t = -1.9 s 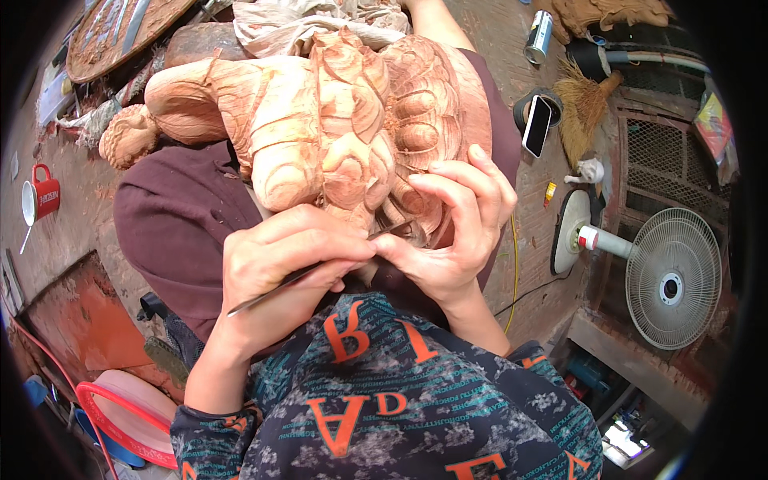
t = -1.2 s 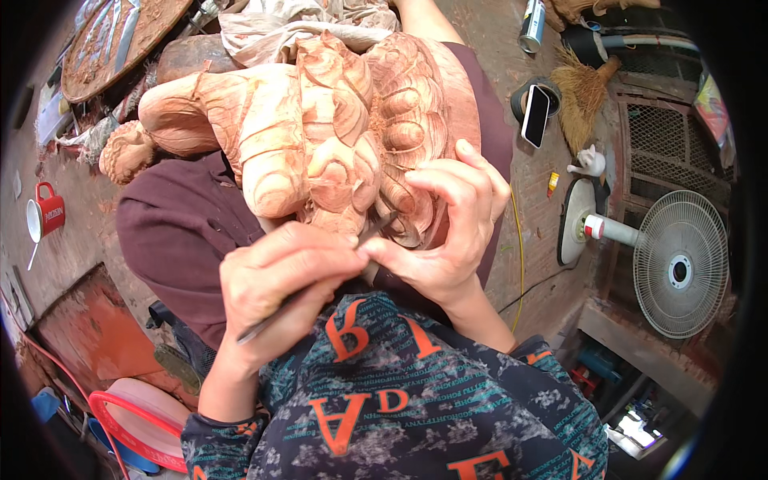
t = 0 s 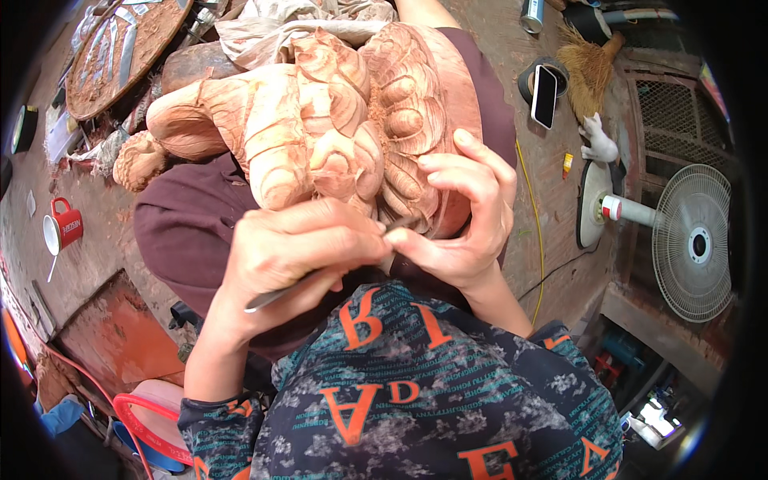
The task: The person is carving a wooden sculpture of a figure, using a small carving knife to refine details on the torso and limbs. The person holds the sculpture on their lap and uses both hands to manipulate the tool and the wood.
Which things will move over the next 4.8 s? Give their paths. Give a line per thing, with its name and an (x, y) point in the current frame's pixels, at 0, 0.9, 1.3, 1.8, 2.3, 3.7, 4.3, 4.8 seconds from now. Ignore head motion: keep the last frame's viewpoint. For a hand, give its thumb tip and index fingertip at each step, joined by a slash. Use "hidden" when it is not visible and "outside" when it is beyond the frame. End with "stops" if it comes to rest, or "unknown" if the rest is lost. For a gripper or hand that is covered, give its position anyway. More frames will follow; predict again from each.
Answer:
narrow steel carving chisel: (332, 264) (305, 264) (340, 278) (357, 287) (360, 291) (323, 257) (285, 259) (300, 247)
left hand: (347, 256)/(380, 248) (348, 252)/(358, 236) (355, 270)/(379, 264) (369, 289)/(378, 277) (377, 285)/(387, 271) (355, 262)/(370, 248) (313, 255)/(309, 242) (288, 259)/(284, 240)
right hand: (377, 230)/(428, 172) (363, 222)/(419, 172) (378, 242)/(429, 186) (389, 235)/(426, 180) (404, 235)/(434, 186) (379, 224)/(431, 178) (410, 217)/(444, 197) (425, 222)/(446, 215)

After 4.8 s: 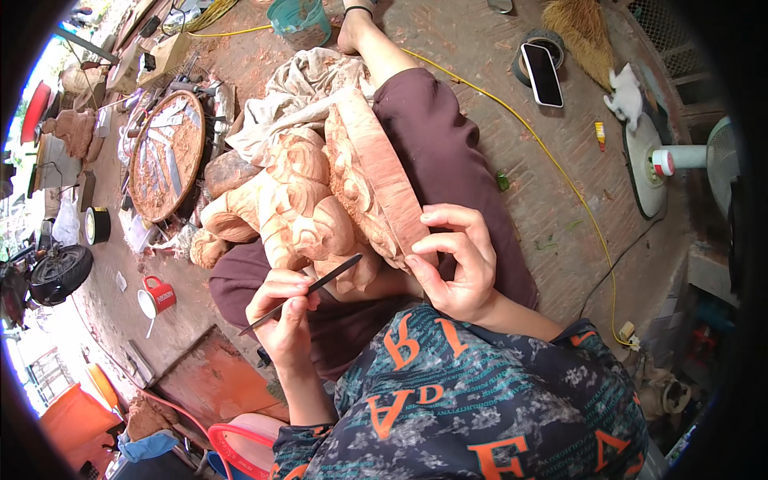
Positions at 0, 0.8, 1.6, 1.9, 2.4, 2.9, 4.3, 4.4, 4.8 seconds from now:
narrow steel carving chisel: (302, 294) (261, 280) (178, 154) stops
wide flat steel chisel: (173, 170) (173, 170) (181, 164) (152, 178) (385, 240) (393, 239) (394, 240) (385, 237) (387, 253)
carved wooden figure sculpture: (310, 202) (302, 206) (291, 206) stops
left hand: (299, 303)/(300, 290) (242, 282)/(238, 262) (184, 164)/(174, 172) (144, 172)/(145, 172) (415, 278)/(405, 237) (418, 270)/(401, 238) (414, 281)/(390, 240) (410, 278)/(385, 235) (407, 292)/(391, 243)
right hand: (410, 256)/(419, 247) (409, 277)/(413, 269) (390, 275)/(388, 276) (395, 253)/(397, 249) (370, 235)/(349, 213) (373, 231)/(349, 210) (371, 239)/(334, 221) (368, 237)/(333, 217) (374, 248)/(338, 231)

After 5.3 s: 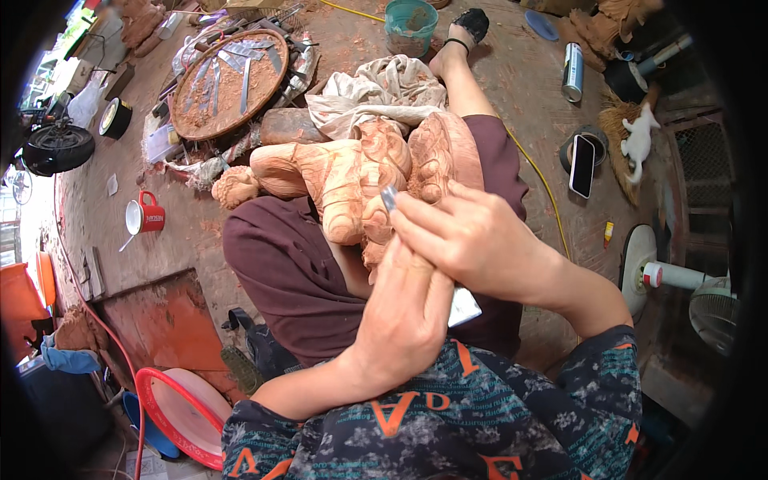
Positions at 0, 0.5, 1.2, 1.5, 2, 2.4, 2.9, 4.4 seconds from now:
wide flat steel chisel: (426, 253) (427, 251) (431, 260) (428, 247) (466, 196) (447, 179) (443, 178) (426, 123)
left hand: (444, 288)/(447, 239) (445, 285)/(446, 242) (441, 292)/(445, 247) (446, 285)/(446, 239) (534, 211)/(544, 184) (535, 154)/(521, 132) (527, 144)/(501, 137) (480, 75)/(459, 69)
right hand: (427, 241)/(420, 225) (428, 242)/(423, 225) (433, 250)/(409, 220) (428, 239)/(419, 219) (440, 193)/(440, 171) (461, 177)/(457, 159) (452, 172)/(447, 150) (450, 87)/(423, 108)

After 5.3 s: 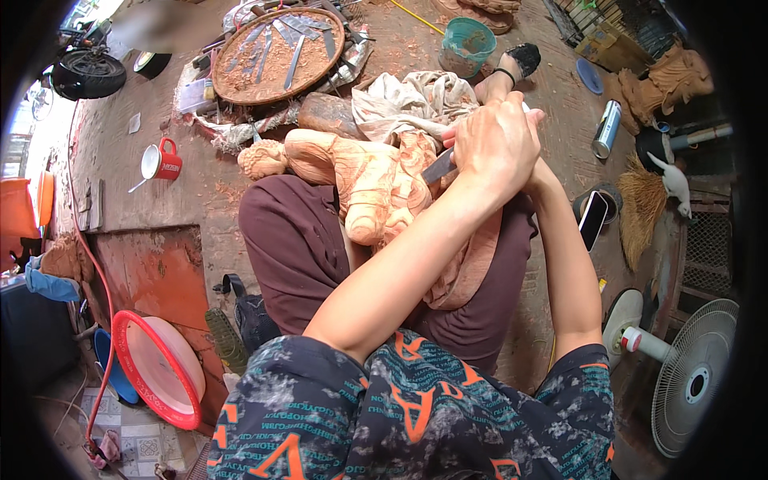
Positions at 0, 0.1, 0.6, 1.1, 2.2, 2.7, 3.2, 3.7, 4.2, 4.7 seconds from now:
wide flat steel chisel: (473, 146) (465, 148) (479, 151) (483, 150) (482, 143) (484, 139) (482, 145) (476, 154) (505, 220) (458, 214)
left hand: (536, 115)/(515, 106) (532, 112)/(512, 103) (541, 124)/(523, 114) (542, 114)/(524, 111) (536, 95)/(513, 96) (532, 86)/(510, 87) (547, 115)/(526, 108) (543, 144)/(524, 108) (556, 235)/(554, 224) (537, 268)/(511, 243)
right hand: (476, 130)/(474, 116) (477, 129)/(478, 113) (480, 136)/(478, 121) (485, 139)/(480, 125) (488, 138)/(480, 127) (492, 137)/(480, 128) (491, 145)/(477, 140) (487, 157)/(467, 149) (478, 239)/(457, 195) (484, 242)/(454, 200)

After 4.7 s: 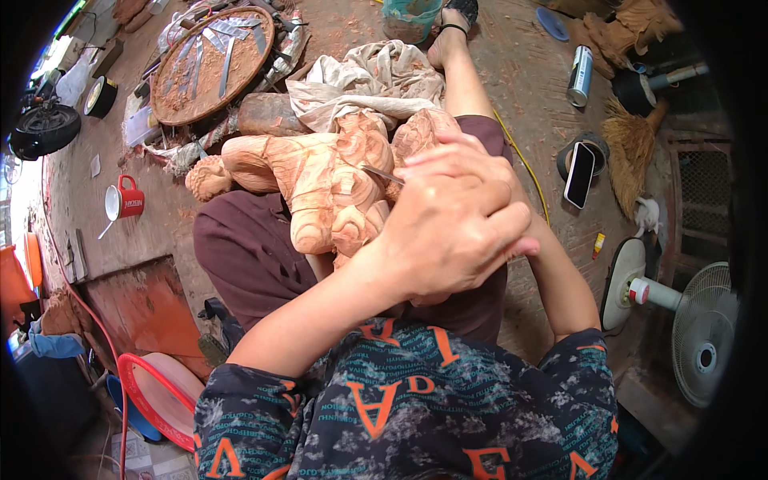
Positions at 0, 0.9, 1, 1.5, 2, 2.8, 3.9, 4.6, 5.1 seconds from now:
wide flat steel chisel: (434, 202) (460, 249) (454, 231) (454, 253) (441, 266) (435, 264) (459, 248) (458, 258) (451, 257)
left hand: (537, 260)/(503, 231) (527, 308)/(502, 278) (520, 307)/(497, 276) (512, 318)/(496, 292) (497, 333)/(481, 310) (494, 334)/(484, 311) (541, 300)/(521, 272) (516, 313)/(509, 288) (526, 305)/(515, 270)
right hand: (468, 234)/(430, 184) (465, 256)/(447, 212) (462, 252)/(443, 208) (460, 254)/(444, 215) (447, 277)/(431, 237) (440, 281)/(428, 243) (489, 243)/(463, 202) (509, 293)/(468, 222) (472, 267)/(451, 235)

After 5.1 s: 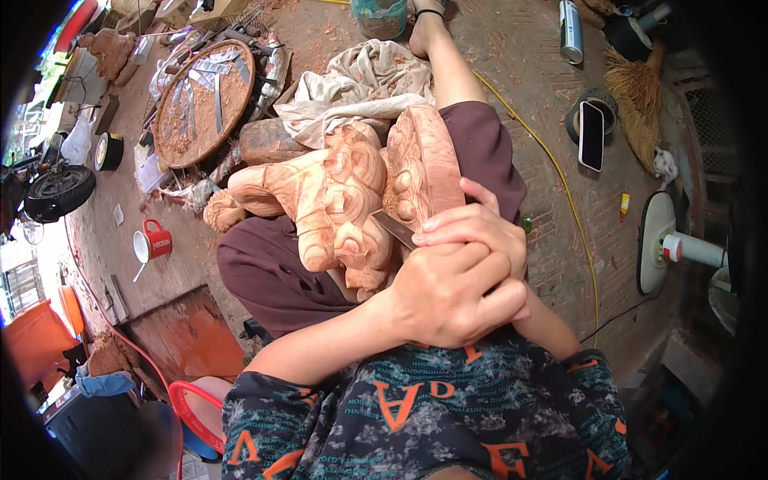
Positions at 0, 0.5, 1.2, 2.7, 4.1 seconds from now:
wide flat steel chisel: (438, 254) (437, 135) (409, 160) (428, 177) (440, 210)
left hand: (525, 285)/(506, 252) (501, 175)/(469, 155) (449, 86)/(436, 149) (481, 123)/(441, 181) (500, 257)/(471, 265)
right hand: (460, 260)/(436, 231) (421, 172)/(437, 137) (388, 173)/(422, 144) (398, 195)/(435, 161) (382, 222)/(434, 177)

